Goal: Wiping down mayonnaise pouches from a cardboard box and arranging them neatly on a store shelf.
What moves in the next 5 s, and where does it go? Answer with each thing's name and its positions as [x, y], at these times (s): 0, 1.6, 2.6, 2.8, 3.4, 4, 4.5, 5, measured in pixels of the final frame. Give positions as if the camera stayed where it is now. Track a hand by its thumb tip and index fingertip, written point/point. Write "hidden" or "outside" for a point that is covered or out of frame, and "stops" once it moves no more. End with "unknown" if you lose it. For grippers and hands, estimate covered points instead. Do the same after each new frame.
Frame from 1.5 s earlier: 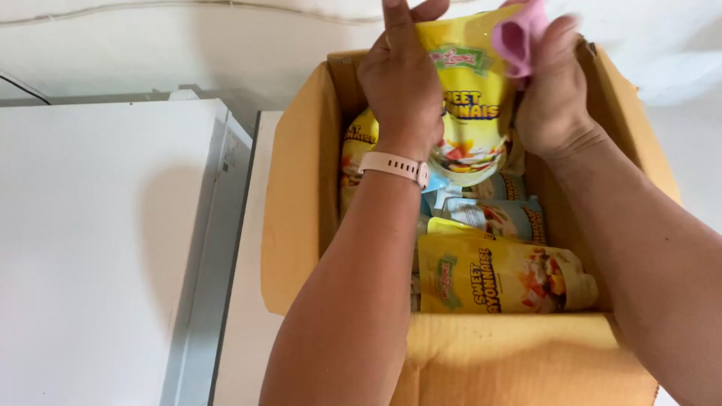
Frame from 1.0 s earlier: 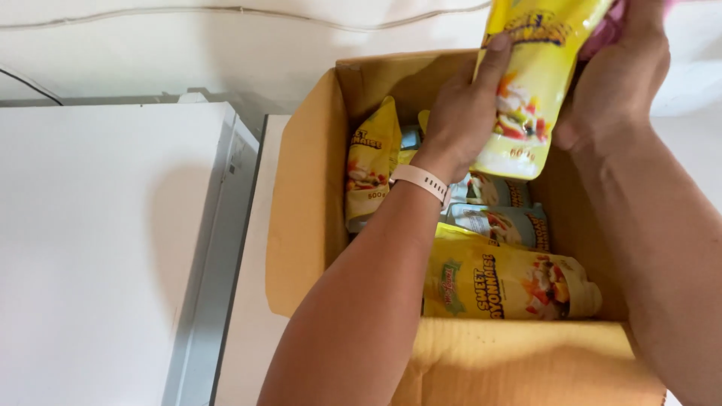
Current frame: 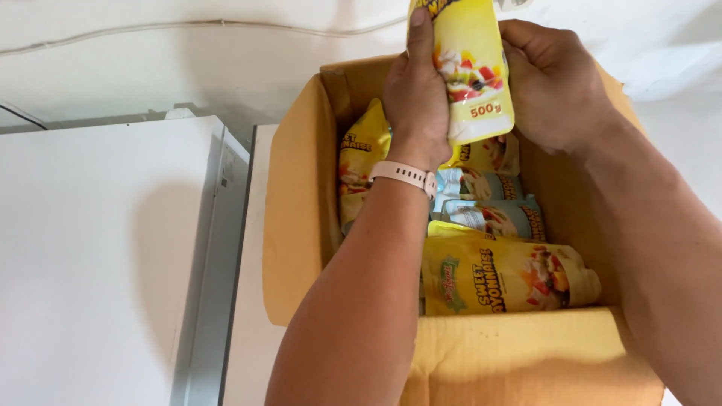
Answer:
pink cloth: hidden [485, 96] [500, 55] hidden hidden hidden outside outside
yellow sweet mayonnaise pouch: [468, 62] [461, 78] [494, 96] [510, 83] [514, 111] [547, 51] outside outside
left hand: [418, 16]/[454, 37] [426, 29]/[428, 47] [465, 34]/[491, 59] [529, 31]/[536, 49] [533, 101]/[544, 118] [573, 103]/[561, 70] outside outside
right hand: [491, 42]/[468, 44] [472, 47]/[461, 57] [526, 29]/[506, 54] outside/[561, 15] outside/[547, 19] outside outside outside

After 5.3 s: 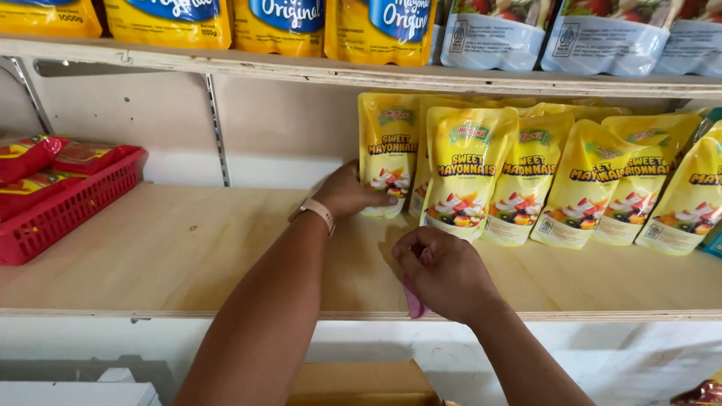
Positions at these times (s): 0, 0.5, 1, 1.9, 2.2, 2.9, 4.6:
pink cloth: [414, 298] [415, 296] [407, 302] outside outside outside hidden
yellow sweet mayonnaise pouch: [390, 153] [398, 152] [394, 169] [394, 169] hidden hidden hidden
left hand: [394, 201]/[384, 176] [392, 203]/[379, 179] [393, 239]/[375, 218] outside outside [343, 397]/[340, 391] [345, 364]/[359, 376]
right hand: [400, 252]/[403, 254] [401, 252]/[402, 252] [401, 255]/[403, 256] outside/[341, 405] outside/[350, 402] [363, 404]/[379, 368] unknown

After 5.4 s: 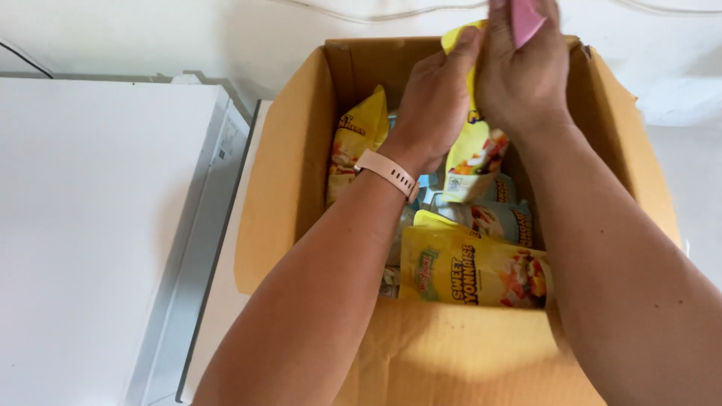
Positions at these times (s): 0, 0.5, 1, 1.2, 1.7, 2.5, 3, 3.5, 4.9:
pink cloth: [525, 20] [421, 77] [474, 52] [509, 32] [431, 91] [535, 53] [503, 46] hidden hidden
yellow sweet mayonnaise pouch: [474, 118] [401, 57] [403, 45] [434, 32] [403, 45] [456, 73] [458, 101] [491, 94] [495, 114]
left hand: [465, 36]/[496, 61] [357, 7]/[387, 3] outside [453, 23]/[453, 14] [391, 35]/[422, 46] [420, 15]/[457, 30] [434, 28]/[459, 50] [465, 60]/[496, 66] [486, 56]/[477, 87]
right hand: [496, 20]/[486, 13] [428, 70]/[440, 14] [458, 34]/[424, 76] [500, 21]/[479, 43] [426, 73]/[417, 58] [608, 8]/[570, 29] [491, 20]/[487, 40] unknown

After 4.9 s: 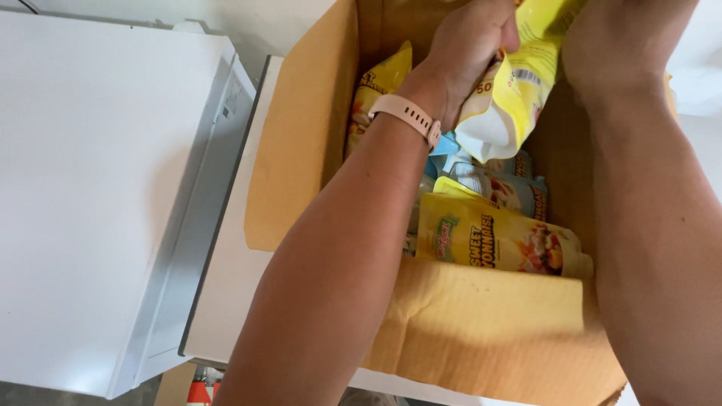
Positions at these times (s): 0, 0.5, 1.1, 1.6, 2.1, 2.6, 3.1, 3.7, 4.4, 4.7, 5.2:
yellow sweet mayonnaise pouch: [521, 73] [512, 30] [542, 61] [540, 78] [523, 100] [566, 54] outside outside outside outside outside
left hand: [520, 6]/[505, 43] [524, 18]/outside [558, 100]/[553, 91] [568, 73]/[570, 63] [568, 83]/[566, 81] [584, 111]/[595, 75] outside outside outside outside outside

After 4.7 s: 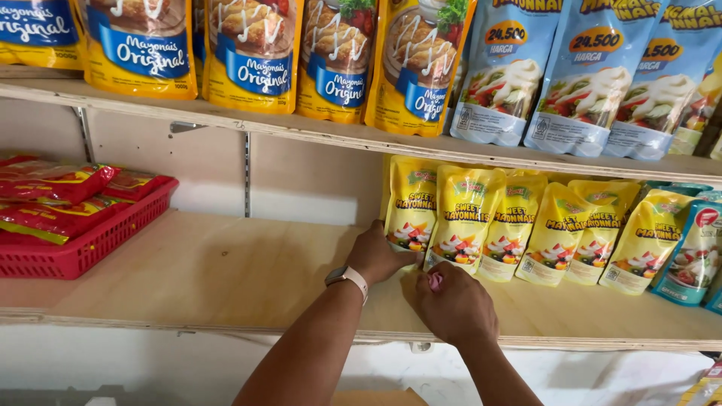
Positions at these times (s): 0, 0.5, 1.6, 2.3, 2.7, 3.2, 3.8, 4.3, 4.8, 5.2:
pink cloth: [434, 282] [429, 286] [419, 375] outside outside [393, 397] [400, 388] outside [421, 387] [387, 395]
yellow sweet mayonnaise pouch: outside outside outside outside outside outside outside [338, 384] outside [335, 393]
left hand: [419, 258]/[392, 230] [408, 169]/[388, 157] unknown
right hand: [419, 278]/[429, 283] [416, 283]/[425, 287] [412, 350]/[413, 337] outside outside [384, 380]/[380, 388] [384, 377]/[387, 372] outside/[341, 396] [416, 372]/[412, 365] [375, 392]/[376, 400]

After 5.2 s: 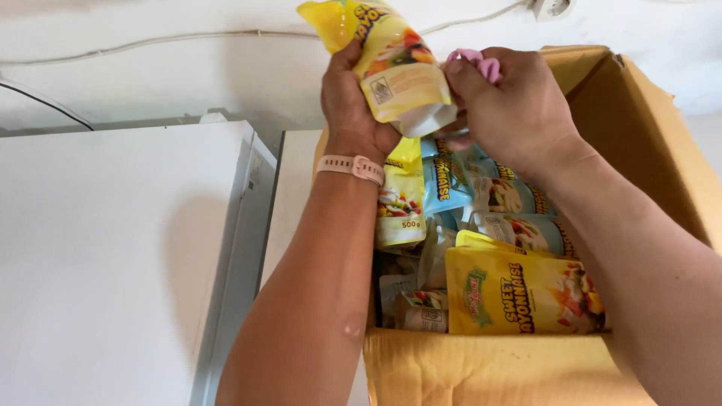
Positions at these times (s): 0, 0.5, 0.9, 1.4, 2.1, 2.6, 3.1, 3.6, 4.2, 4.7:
pink cloth: [475, 65] [556, 23] [419, 90] [419, 96] [491, 60] [497, 54] [427, 84] [522, 46] [487, 51] [406, 122]
yellow sweet mayonnaise pouch: [389, 68] [455, 111] [419, 106] [419, 136] [407, 113] [444, 154] [427, 133] [422, 163] [421, 148] [357, 90]
left hand: [358, 37]/[392, 24] [437, 53]/[471, 67] [395, 30]/[426, 45] [403, 29]/[450, 54] [395, 32]/[437, 46] [486, 101]/[487, 100] [411, 39]/[433, 59] [472, 50]/[475, 94] [436, 31]/[451, 83] [275, 53]/[319, 36]
right hand: [455, 61]/[456, 82] [554, 4]/[553, 31] [433, 76]/[419, 70] [430, 103]/[404, 79] [468, 68]/[462, 67] [532, 30]/[516, 45] [451, 83]/[430, 62] [493, 30]/[501, 56] [510, 39]/[498, 48] [406, 126]/[403, 94]

